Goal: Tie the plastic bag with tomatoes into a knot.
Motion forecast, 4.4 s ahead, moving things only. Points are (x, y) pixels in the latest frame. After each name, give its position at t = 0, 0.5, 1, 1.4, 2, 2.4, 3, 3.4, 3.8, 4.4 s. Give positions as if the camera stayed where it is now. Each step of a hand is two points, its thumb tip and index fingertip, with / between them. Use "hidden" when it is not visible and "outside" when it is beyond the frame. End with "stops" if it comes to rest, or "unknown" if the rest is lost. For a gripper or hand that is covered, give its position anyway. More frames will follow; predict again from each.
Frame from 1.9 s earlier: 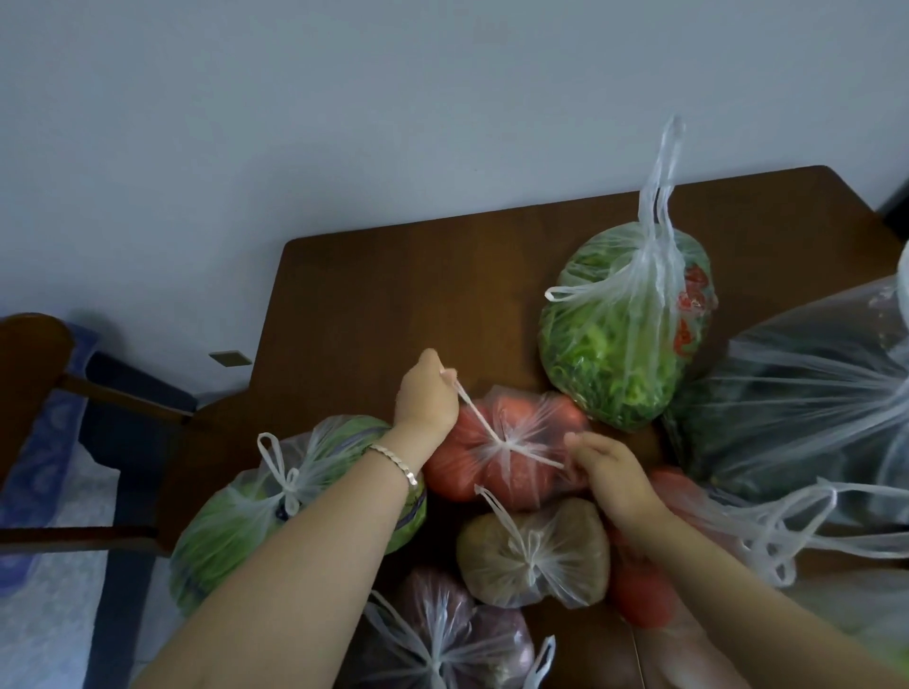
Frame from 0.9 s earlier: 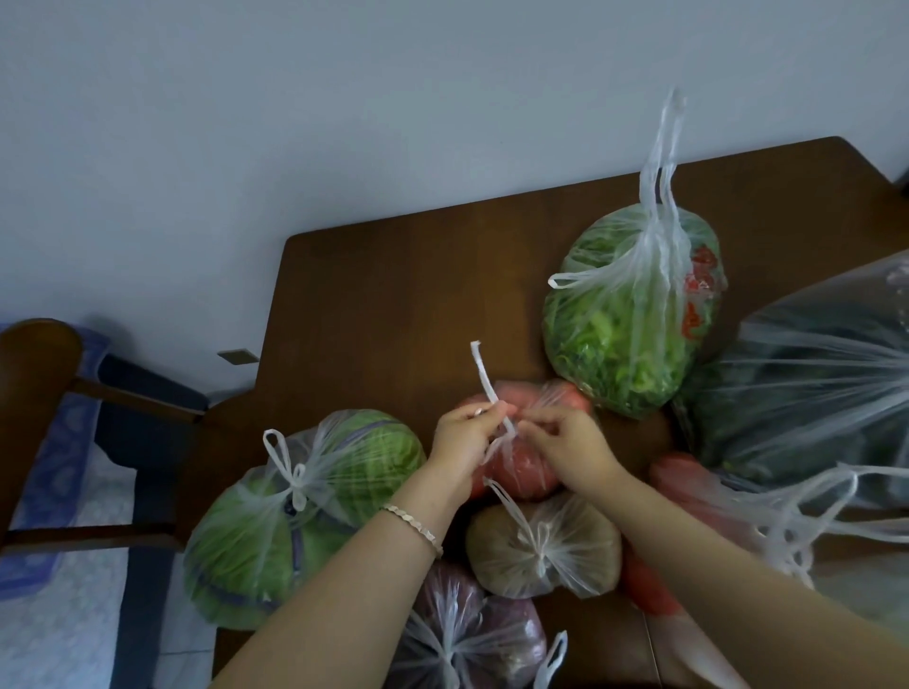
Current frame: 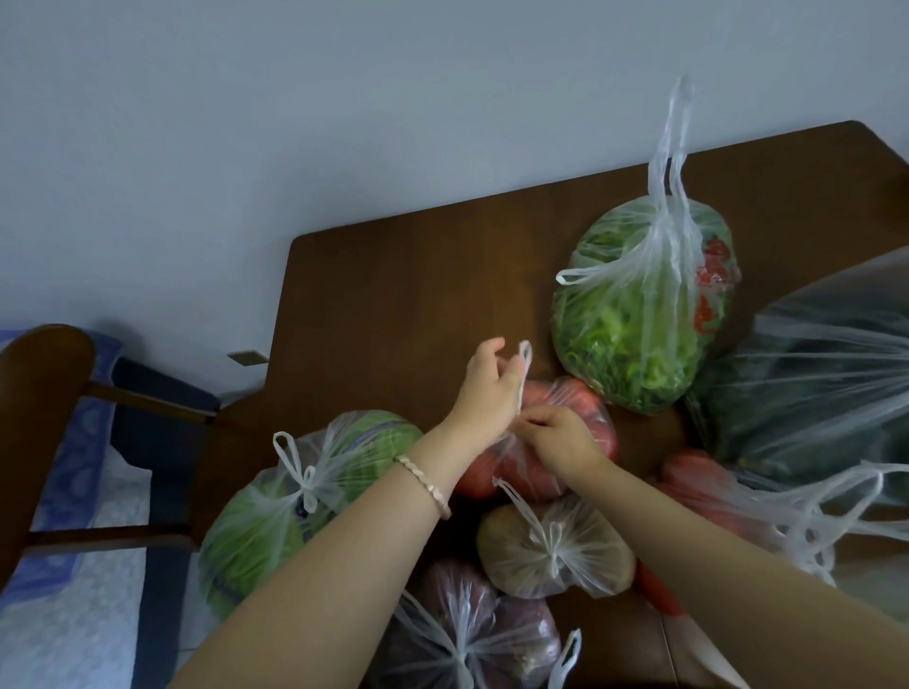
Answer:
left hand: (513, 355)/(502, 339) (519, 423)/(522, 423) (514, 425)/(515, 432) (508, 435)/(514, 434) (511, 430)/(509, 436) (518, 426)/(513, 434) (490, 418)/(495, 430) (489, 422)/(490, 434) (480, 422)/(485, 431) (506, 486)/(534, 455)
right hand: (505, 419)/(508, 443) (524, 410)/(517, 433) (515, 426)/(527, 408) (515, 430)/(514, 420) (526, 436)/(524, 429) (529, 439)/(513, 430) (531, 458)/(542, 452) (519, 434)/(524, 445) (534, 433)/(549, 431) (565, 476)/(565, 454)

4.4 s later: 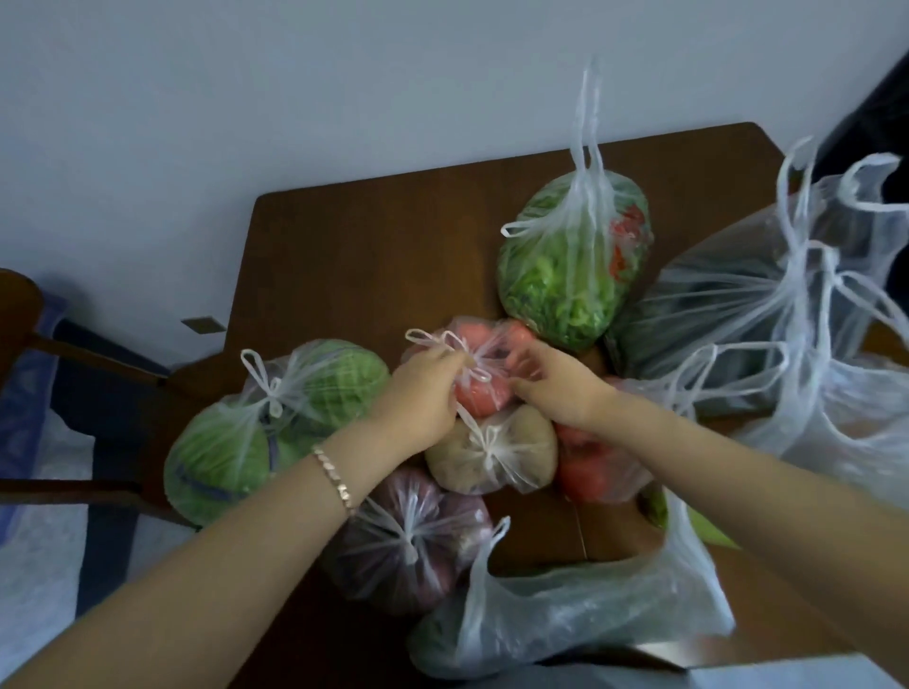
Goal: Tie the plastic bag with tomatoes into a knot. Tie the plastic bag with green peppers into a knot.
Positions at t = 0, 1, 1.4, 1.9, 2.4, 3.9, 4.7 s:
plastic bag of dark green peppers: (568, 614) (575, 519) (593, 505) (600, 548) (589, 546) (574, 556) (571, 568)
left hand: (450, 387)/(474, 364) (527, 395)/(549, 390) (532, 373)/(560, 397) (608, 445)/(613, 465) (590, 434)/(604, 432) (572, 471)/(600, 496) (531, 459)/(567, 469)
right hand: (499, 380)/(501, 366) (644, 435)/(739, 408) (704, 401)/(676, 419) (599, 461)/(589, 480) (604, 426)/(611, 475) (603, 431)/(592, 468) (563, 497)/(556, 515)

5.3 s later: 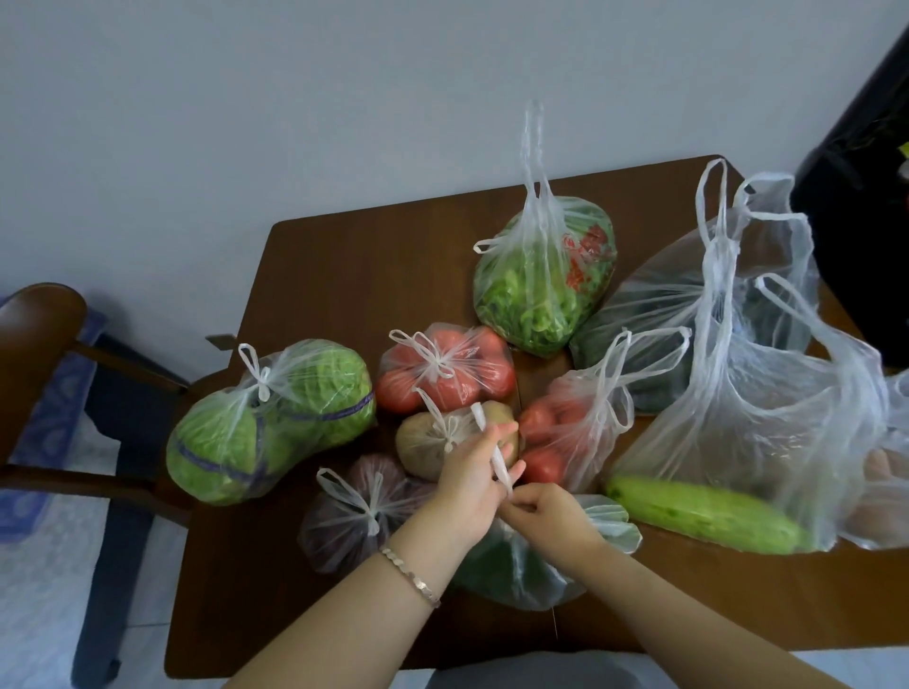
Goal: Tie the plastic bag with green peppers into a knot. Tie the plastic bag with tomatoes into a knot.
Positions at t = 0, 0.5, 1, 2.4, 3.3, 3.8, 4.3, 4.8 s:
small plastic bag of tomatoes: (565, 432) (565, 432) (565, 432) (565, 432) (565, 432) (591, 416) (568, 437) (572, 440)
left hand: (495, 422)/(515, 423) (533, 487)/(536, 492) (520, 498)/(514, 500) (514, 491)/(520, 495) (495, 457)/(503, 462) (577, 394)/(576, 418) (476, 366)/(490, 387) (553, 397)/(578, 377)
right hand: (490, 502)/(499, 530) (526, 477)/(520, 488) (516, 506)/(502, 485) (522, 521)/(529, 509) (576, 437)/(598, 456) (598, 351)/(598, 388) (600, 362)/(578, 371) (565, 381)/(561, 370)

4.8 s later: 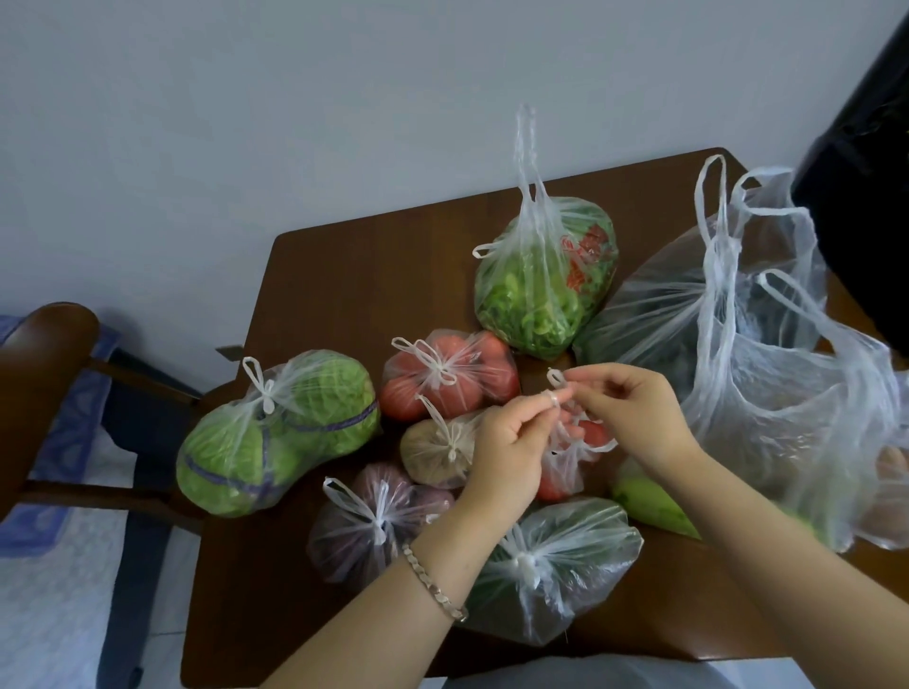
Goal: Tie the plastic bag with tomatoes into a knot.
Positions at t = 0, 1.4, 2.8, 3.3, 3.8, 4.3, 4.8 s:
left hand: (552, 403)/(576, 383) (566, 399)/(578, 399) (550, 399)/(560, 403) (482, 389)/(489, 385) (541, 415)/(535, 394) (574, 396)/(576, 403) (541, 368)/(536, 358)
right hand: (564, 387)/(560, 375) (595, 373)/(582, 386) (574, 425)/(561, 420) (631, 377)/(644, 391) (615, 360)/(619, 376) (596, 372)/(586, 358) (564, 406)/(560, 410)

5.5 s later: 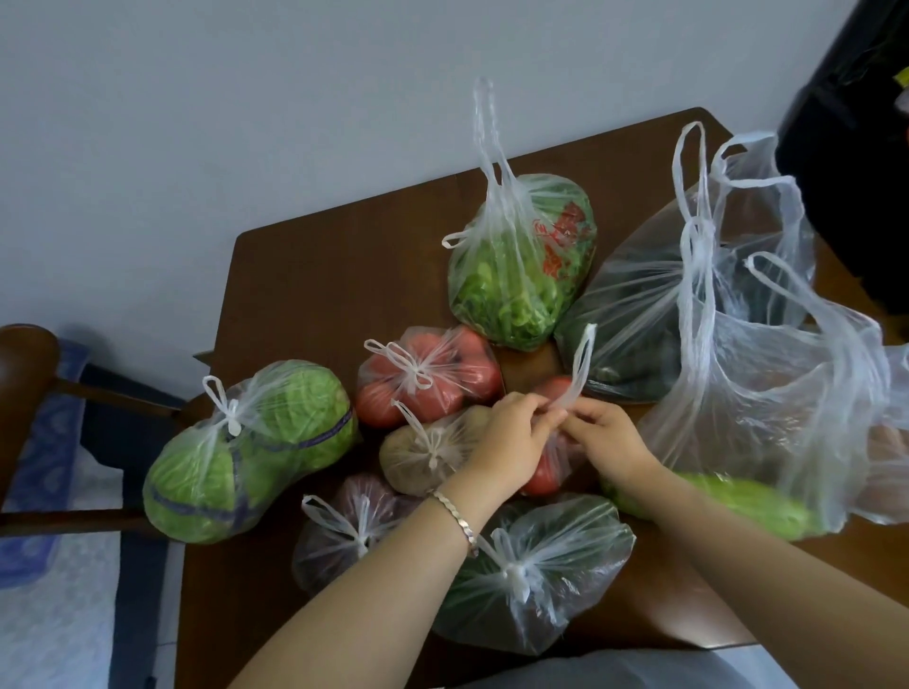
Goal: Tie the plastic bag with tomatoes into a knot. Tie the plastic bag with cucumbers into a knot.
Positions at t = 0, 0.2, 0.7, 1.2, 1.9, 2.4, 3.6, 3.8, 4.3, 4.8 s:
small plastic bag of tomatoes: (551, 445) (552, 443) (541, 442) (543, 443) (546, 447) (544, 448) (625, 450) stops
plastic bag with light green cucumber: (729, 466) (729, 466) (729, 466) (729, 466) (729, 466) (729, 466) (807, 472) (786, 488) (776, 505) (774, 520)
left hand: (558, 408)/(546, 397) (554, 409)/(550, 406) (544, 419)/(538, 417) (546, 422)/(543, 424) (539, 427)/(540, 427) (519, 422)/(527, 431) (655, 345)/(692, 361) (671, 384)/(704, 393) (755, 375)/(784, 397) (739, 398)/(771, 410)
right hand: (554, 416)/(539, 417) (559, 404)/(551, 414) (551, 429)/(529, 411) (554, 433)/(549, 424) (551, 439)/(550, 430) (552, 452)/(544, 446) (854, 318)/(894, 331) (824, 325)/(856, 335) (770, 371)/(774, 395) (766, 404)/(753, 438)

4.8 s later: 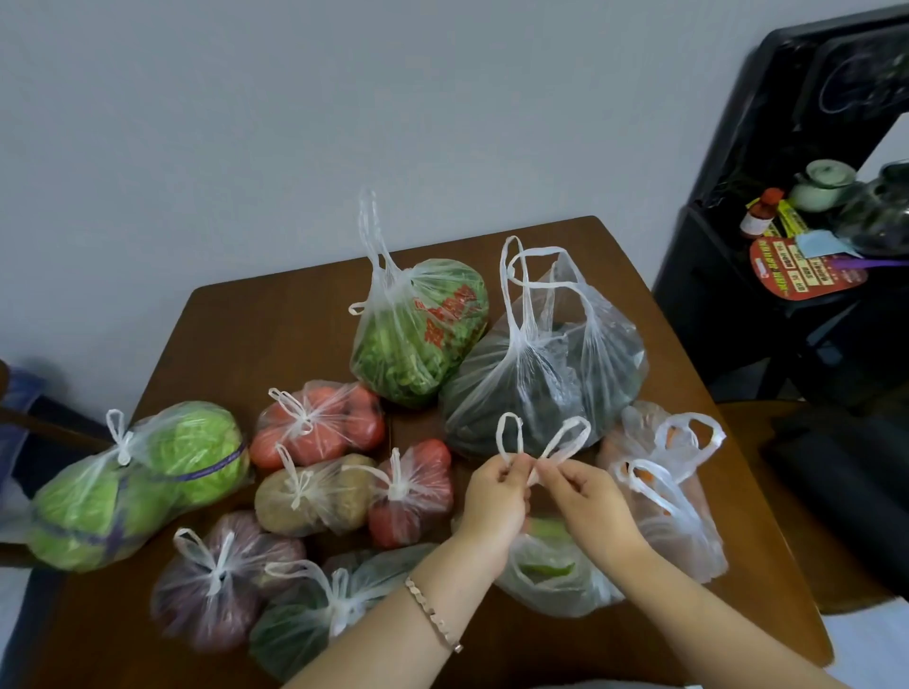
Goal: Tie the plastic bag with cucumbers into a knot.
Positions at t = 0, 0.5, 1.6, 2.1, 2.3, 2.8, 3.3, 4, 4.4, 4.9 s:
plastic bag with light green cucumber: (551, 565) (561, 554) (551, 547) (546, 545) (558, 539) (542, 542) (538, 552) (542, 554) (539, 548) (545, 559)
left hand: (523, 453)/(543, 465) (550, 456)/(559, 458) (489, 436)/(512, 447) (485, 451)/(492, 472) (553, 493)/(533, 511) (494, 454)/(518, 467) (484, 417)/(495, 438) (541, 487)/(547, 500) (524, 485)/(516, 501) (541, 508)/(530, 513)
right hand: (537, 459)/(524, 487) (545, 477)/(540, 491) (549, 433)/(532, 460) (585, 433)/(591, 466) (554, 404)/(543, 430) (523, 467)/(515, 483) (502, 508)/(517, 535) (537, 481)/(527, 483) (527, 490)/(515, 467) (533, 501)/(522, 506)

